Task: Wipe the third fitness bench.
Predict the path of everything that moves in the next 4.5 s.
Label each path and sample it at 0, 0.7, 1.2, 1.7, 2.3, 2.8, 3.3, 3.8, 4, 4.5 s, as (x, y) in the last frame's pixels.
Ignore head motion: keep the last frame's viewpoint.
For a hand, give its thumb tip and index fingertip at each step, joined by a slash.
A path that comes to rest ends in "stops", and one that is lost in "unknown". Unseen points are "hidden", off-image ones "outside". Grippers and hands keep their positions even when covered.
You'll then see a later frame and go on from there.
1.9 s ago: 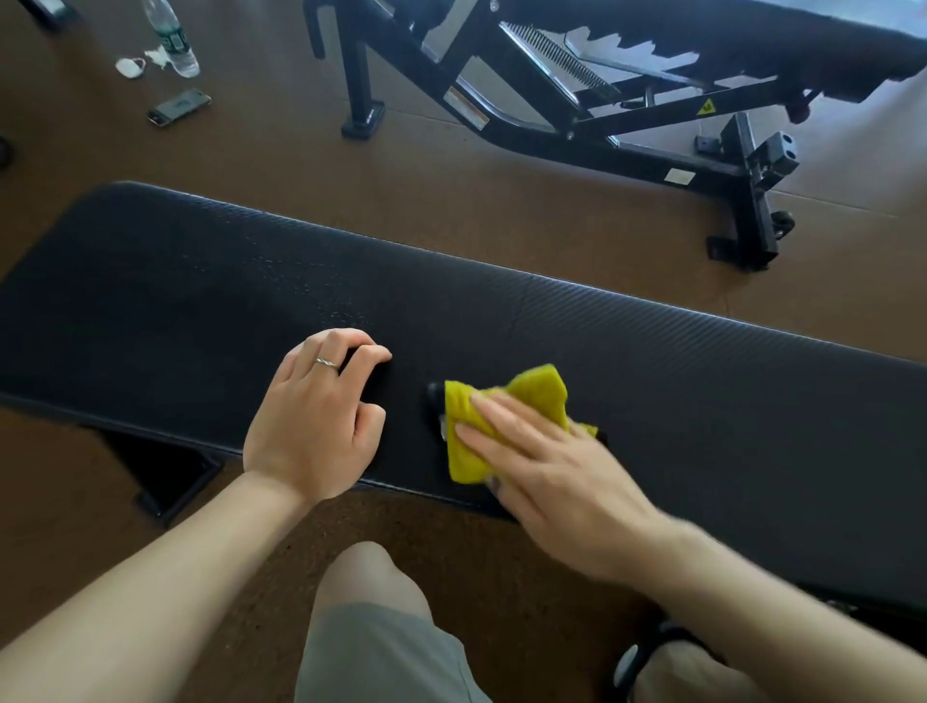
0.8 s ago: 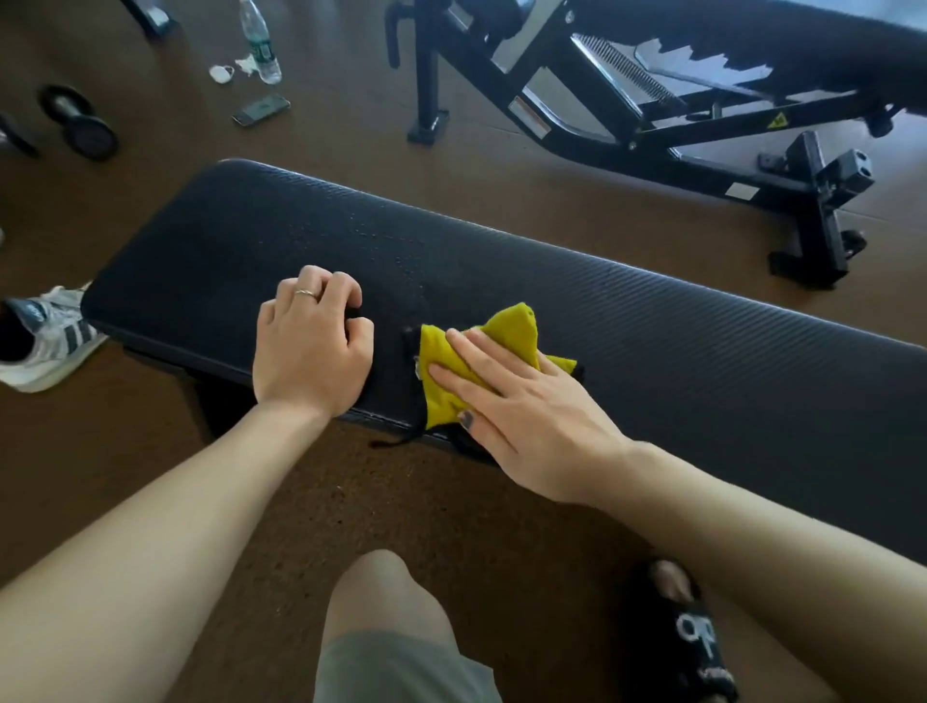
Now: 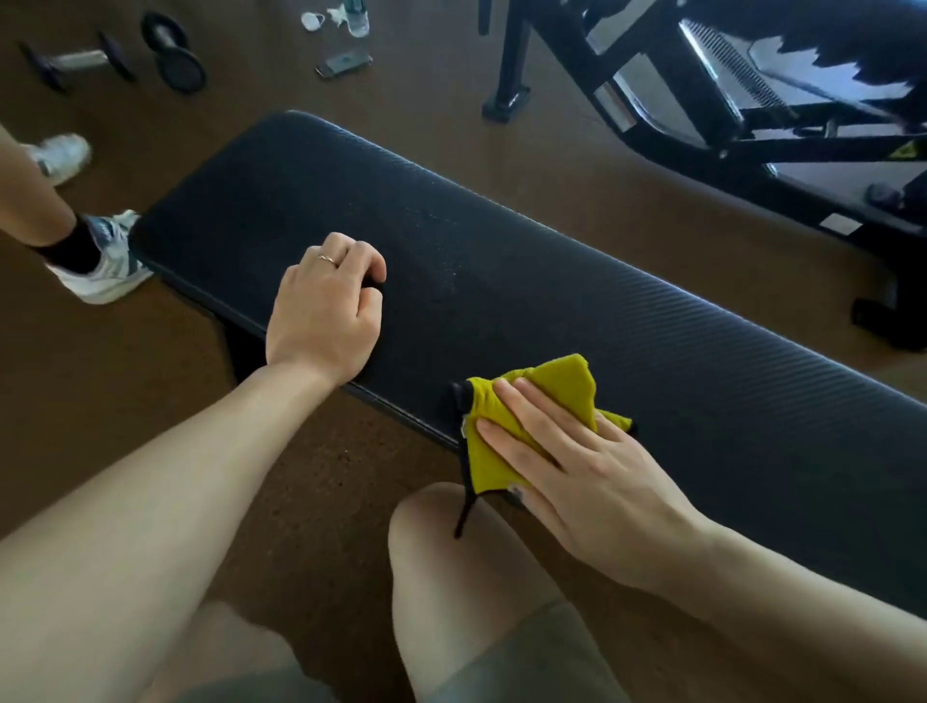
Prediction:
yellow cleaning cloth with black trim: (530, 420) (474, 314) (486, 241) (481, 187) (447, 174) (390, 201) (298, 289) (257, 266) (325, 316) (223, 255)
left hand: (363, 285)/(377, 279) (363, 295)/(373, 282) (359, 296)/(370, 283) (360, 295)/(373, 285) (299, 258)/(293, 225) (196, 231)/(185, 198) (197, 234)/(189, 201) (135, 231)/(152, 235) (135, 234)/(146, 240) (112, 242)/(180, 233)
right hand: (518, 480)/(493, 416) (460, 362)/(435, 312) (467, 283)/(457, 236) (467, 197)/(462, 174) (431, 190)/(426, 148) (372, 241)/(353, 201) (295, 336)/(261, 299) (249, 318)/(225, 269) (329, 373)/(286, 326) (235, 318)/(191, 256)

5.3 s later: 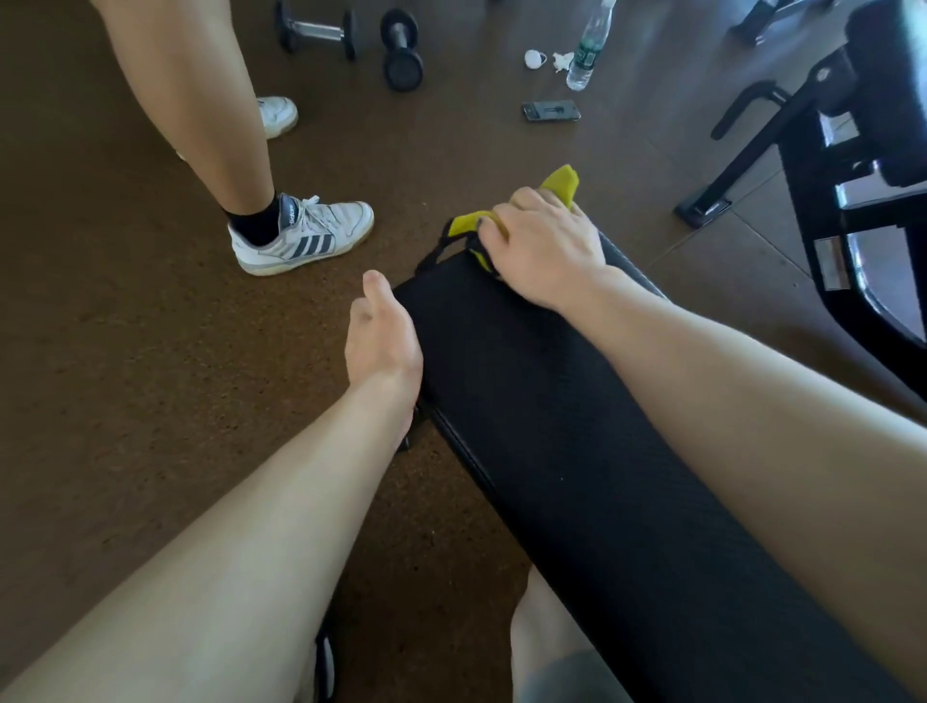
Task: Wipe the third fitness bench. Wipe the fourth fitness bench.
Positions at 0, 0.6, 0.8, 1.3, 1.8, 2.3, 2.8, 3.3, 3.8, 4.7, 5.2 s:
yellow cleaning cloth with black trim: (510, 217) (687, 318) (652, 275) (549, 391) (497, 302) (598, 230) (727, 344) (555, 451) (553, 286) hidden hidden
left hand: (371, 273)/(372, 292) (371, 294)/(403, 308) (371, 294)/(404, 308) (375, 296)/(405, 309) (372, 297)/(407, 315) (374, 297)/(405, 318) (373, 293)/(397, 301) (375, 294)/(391, 296) (370, 292)/(396, 307) unknown
right hand: (488, 216)/(497, 230) (668, 316)/(679, 310) (621, 279)/(641, 250) (509, 445)/(503, 375) (463, 349)/(454, 296) (593, 235)/(595, 241) (704, 338)/(705, 352) (510, 505)/(515, 424) (525, 316)/(519, 268) unknown

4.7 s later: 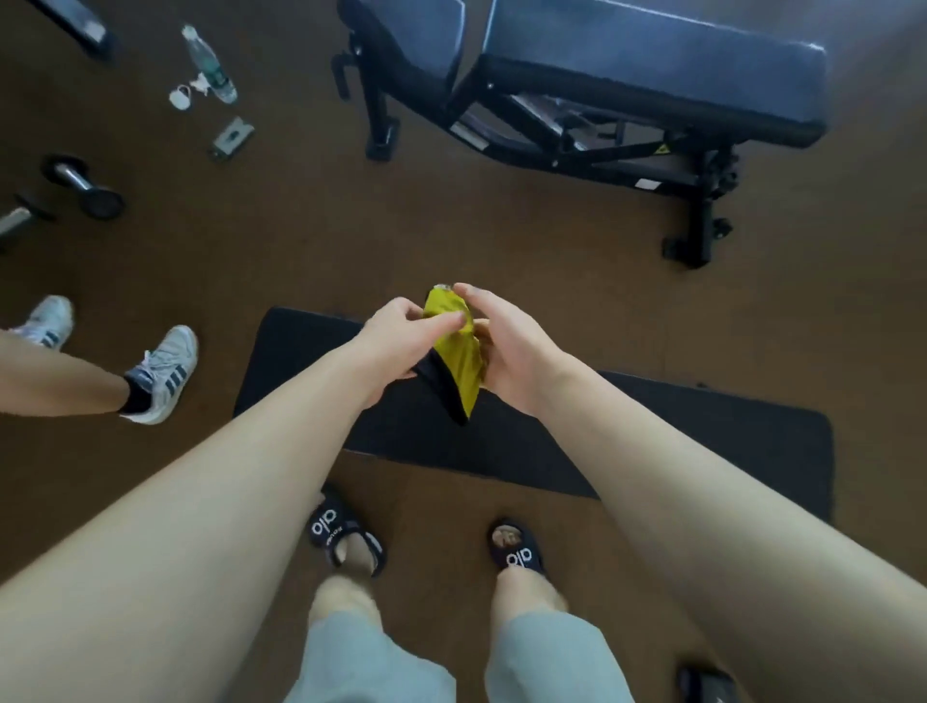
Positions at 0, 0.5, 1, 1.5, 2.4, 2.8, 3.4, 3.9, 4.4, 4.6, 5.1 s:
yellow cleaning cloth with black trim: (452, 352) (699, 363) outside outside outside outside outside outside outside outside (814, 82)
left hand: (463, 313)/(437, 319) (720, 329)/(693, 300) outside outside outside outside outside outside outside outside (769, 91)/(754, 83)
right hand: (464, 295)/(447, 299) (742, 360)/(771, 322) outside outside outside outside outside outside outside outside (814, 85)/(803, 71)

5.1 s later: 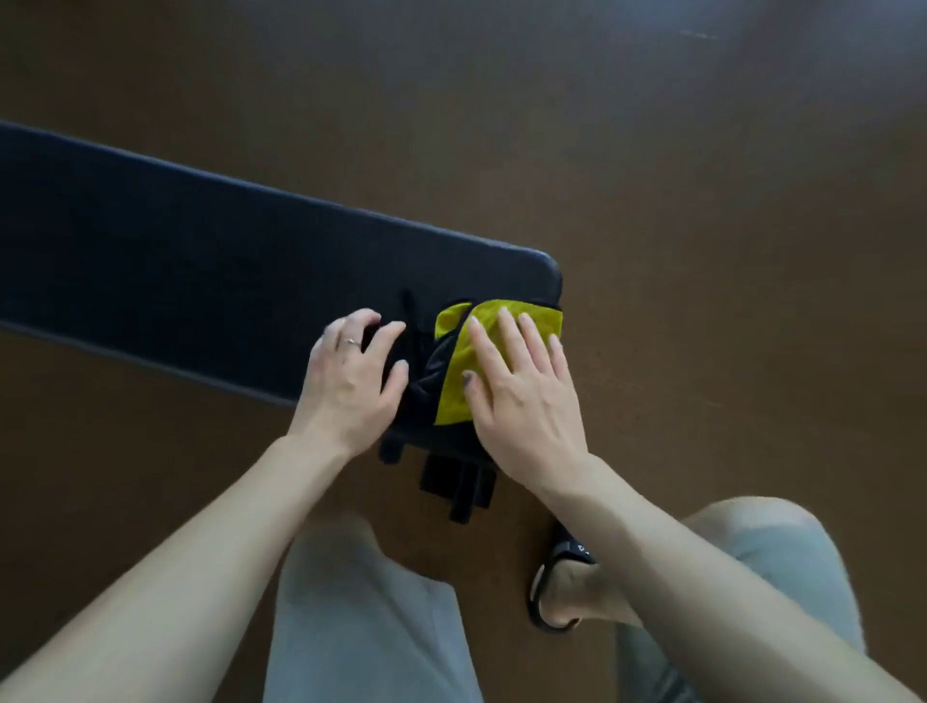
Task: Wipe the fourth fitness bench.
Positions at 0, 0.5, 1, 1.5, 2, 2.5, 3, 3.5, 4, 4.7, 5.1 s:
yellow cleaning cloth with black trim: (485, 359) (490, 296) (475, 397) (485, 411) (509, 349) (526, 294) (526, 277) (489, 326) (491, 252) (479, 426) (381, 379)
left hand: (399, 363)/(395, 330) (391, 350)/(390, 327) (389, 352)/(392, 328) (390, 353)/(392, 328) (391, 353)/(392, 330) (391, 352)/(392, 329) (391, 352)/(392, 330) (389, 354)/(392, 330) (385, 353)/(390, 331) (387, 352)/(390, 328) (288, 324)/(302, 308)
right hand: (471, 373)/(475, 324) (450, 295)/(470, 247) (447, 406)/(463, 351) (469, 422)/(496, 371) (510, 359)/(535, 316) (531, 297)/(556, 258) (530, 282)/(547, 246) (461, 326)/(462, 278) (506, 238)/(514, 242) (451, 437)/(481, 399) (343, 409)/(352, 354)

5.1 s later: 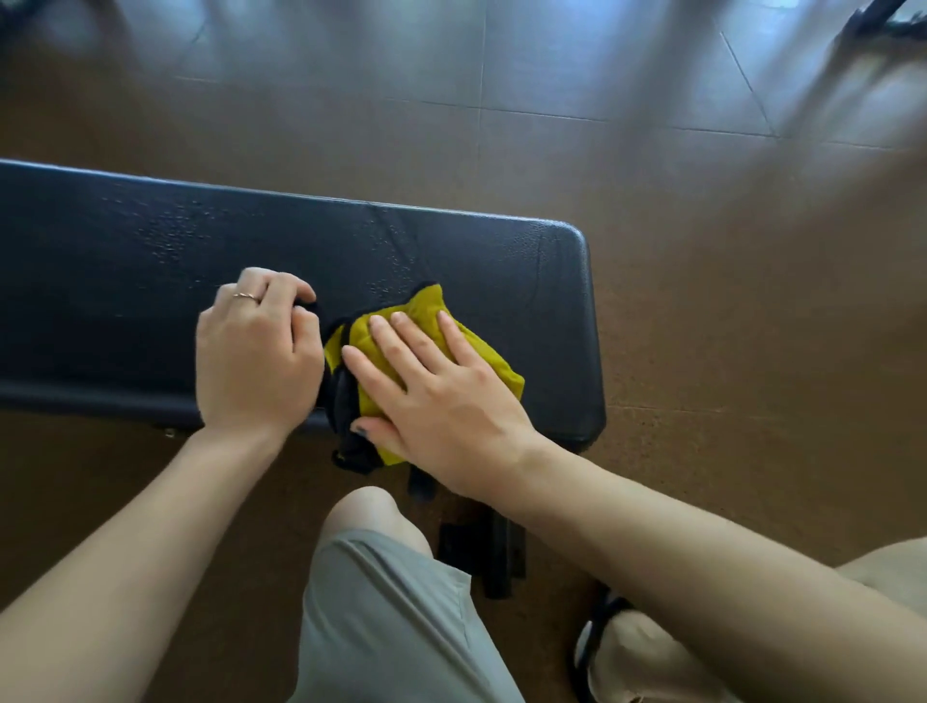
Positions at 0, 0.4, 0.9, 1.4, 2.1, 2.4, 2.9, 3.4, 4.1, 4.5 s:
yellow cleaning cloth with black trim: (413, 371) (500, 393) (421, 326) (387, 253) (464, 245) (529, 302) (519, 282) (524, 238) (405, 274) (343, 320)
left hand: (293, 310)/(303, 302) (294, 320)/(305, 306) (288, 322)/(303, 305) (289, 320)/(298, 301) (288, 323)/(301, 301) (295, 325)/(301, 301) (293, 327)/(299, 301) (298, 324)/(303, 309) (224, 313)/(239, 298) (215, 310)/(242, 291)
right hand: (370, 413)/(371, 350) (477, 432)/(462, 367) (381, 339)/(376, 286) (346, 255)/(340, 217) (437, 244)/(431, 206) (500, 305)/(482, 260) (493, 289)/(479, 242) (486, 223)/(499, 210) (360, 275)/(385, 232) (303, 310)/(324, 264)

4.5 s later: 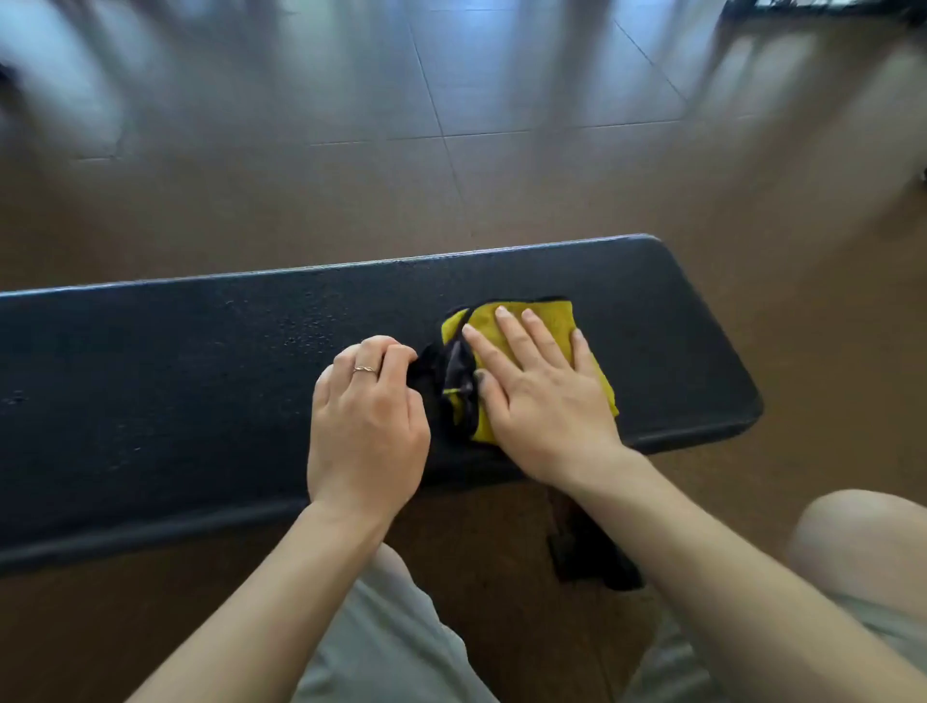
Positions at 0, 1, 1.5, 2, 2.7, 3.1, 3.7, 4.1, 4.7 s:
yellow cleaning cloth with black trim: (519, 367) (480, 422) (552, 416) (590, 390) (449, 338) (601, 287) (568, 290) (415, 400) (377, 394)
left hand: (395, 387)/(404, 362) (378, 383)/(393, 367) (382, 383)/(396, 374) (383, 380)/(394, 371) (367, 382)/(371, 378) (370, 381)/(378, 391) (389, 389)/(384, 386) (259, 413)/(243, 372) (253, 418)/(242, 369)
right hand: (487, 366)/(476, 319) (432, 438)/(446, 387) (517, 425)/(530, 386) (553, 398)/(551, 352) (419, 365)/(392, 319) (576, 297)/(554, 259) (539, 294)/(528, 255) (367, 410)/(363, 353) (329, 395)/(326, 340)

